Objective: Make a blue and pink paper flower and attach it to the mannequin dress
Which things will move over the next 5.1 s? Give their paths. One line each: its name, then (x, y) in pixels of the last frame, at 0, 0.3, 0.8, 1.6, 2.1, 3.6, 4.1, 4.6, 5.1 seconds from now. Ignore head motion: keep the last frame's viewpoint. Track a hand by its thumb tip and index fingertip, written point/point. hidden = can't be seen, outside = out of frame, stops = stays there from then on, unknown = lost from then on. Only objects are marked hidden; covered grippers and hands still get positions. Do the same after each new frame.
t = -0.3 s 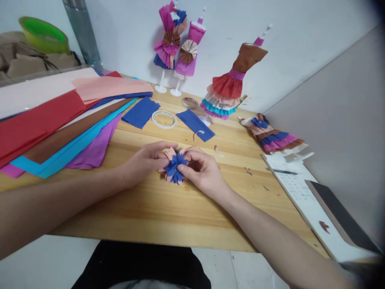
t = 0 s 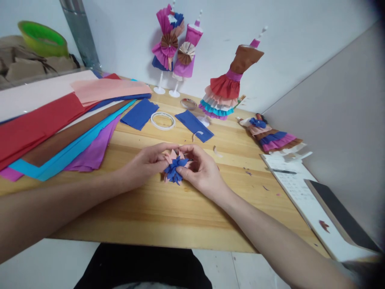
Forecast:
blue and pink paper flower: (174, 167) (175, 170) (179, 160) (178, 159) (175, 163) (174, 159) (167, 161) (151, 128) (157, 159)
red and yellow scissors: hidden (215, 154) (215, 154) (215, 154) (215, 154) (215, 154) (200, 165) (217, 157) (201, 169)
left hand: (174, 163)/(182, 150) (175, 163)/(176, 143) (184, 169)/(184, 159) (178, 158)/(177, 153) (183, 171)/(175, 163) (152, 135)/(154, 139) (169, 161)/(171, 165) (154, 122)/(148, 128) (156, 138)/(160, 140)
right hand: (177, 168)/(177, 154) (177, 169)/(176, 166) (182, 161)/(180, 155) (188, 157)/(182, 141) (186, 158)/(180, 145) (187, 153)/(180, 154) (191, 152)/(185, 148) (175, 163)/(172, 146) (202, 152)/(198, 153)

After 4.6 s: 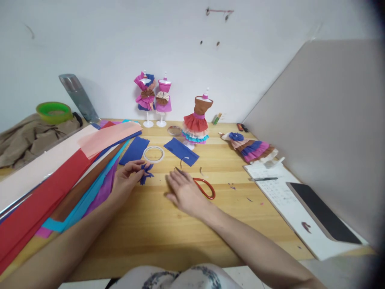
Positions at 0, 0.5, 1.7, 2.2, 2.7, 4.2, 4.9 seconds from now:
blue and pink paper flower: (145, 171) (153, 195) stops
blue crepe paper rectangle: (181, 152) (181, 152) (181, 152) (181, 152) (185, 165) (159, 166) (155, 176)
red and yellow scissors: (199, 186) (192, 196) (190, 200) stops
white tape backing strip: (184, 159) (184, 159) (222, 188) (222, 183) stops
left hand: (145, 170)/(142, 173) (150, 179)/(154, 178) (151, 177)/(152, 178) (150, 177)/(152, 178) (150, 179)/(152, 185) (145, 175)/(149, 185) (141, 175)/(149, 184)
right hand: (168, 196)/(164, 181) (190, 181)/(188, 181) (231, 184)/(222, 183) (230, 177)/(223, 174) (195, 172)/(192, 173) (166, 162)/(173, 170) (166, 180)/(173, 184)

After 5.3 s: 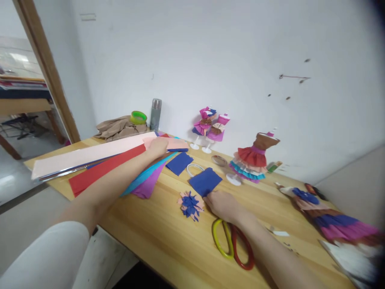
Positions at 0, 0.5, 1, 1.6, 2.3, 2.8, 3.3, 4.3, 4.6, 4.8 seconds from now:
pink crepe paper sheet: (171, 144) (161, 137) (164, 128) (184, 158) (225, 178) (225, 173) (226, 168) (228, 171) (224, 168) (217, 166)
left hand: (172, 150)/(168, 148) (158, 132)/(155, 136) (160, 117)/(156, 119) (190, 138)/(183, 140) (212, 135)/(216, 147) (215, 153)/(211, 161) (216, 155)/(216, 153) (224, 168)/(219, 162) (217, 157)/(212, 156) (213, 150)/(209, 146)
right hand: (205, 196)/(209, 205) (206, 196)/(210, 206) (206, 196)/(210, 205) (209, 175)/(212, 162) (224, 174)/(219, 169) unknown

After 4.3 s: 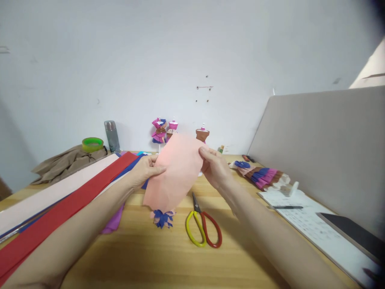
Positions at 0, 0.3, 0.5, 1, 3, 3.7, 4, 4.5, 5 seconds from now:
blue and pink paper flower: (162, 217) (162, 217) (162, 217) (162, 217) (160, 215) (163, 215) (165, 214) (164, 202) (163, 195)
pink crepe paper sheet: (173, 171) (170, 170) (166, 170) (167, 184) (122, 169) (118, 168) stops
left hand: (169, 170)/(169, 165) (164, 162)/(163, 162) (160, 157)/(159, 155) (165, 162)/(169, 161) (116, 146)/(109, 138) unknown
right hand: (197, 149)/(198, 157) (197, 150)/(193, 156) (184, 162)/(179, 164) (177, 170)/(174, 164) (170, 223)/(168, 218) (169, 206)/(166, 209) (167, 205)/(169, 205) (166, 194)/(170, 192) (170, 186)/(166, 183)

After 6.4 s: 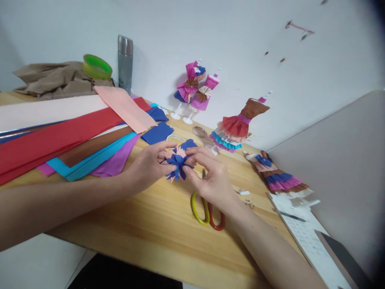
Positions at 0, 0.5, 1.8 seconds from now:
left hand: (178, 168)/(179, 146) (179, 166)/(179, 146) (178, 168)/(179, 159)

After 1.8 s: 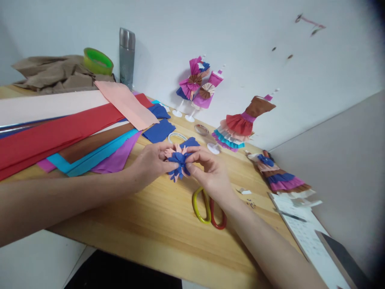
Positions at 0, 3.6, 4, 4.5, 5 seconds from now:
right hand: (187, 163)/(188, 167) (189, 164)/(182, 165) (183, 163)/(181, 150) (187, 163)/(179, 164) (189, 168)/(188, 170)

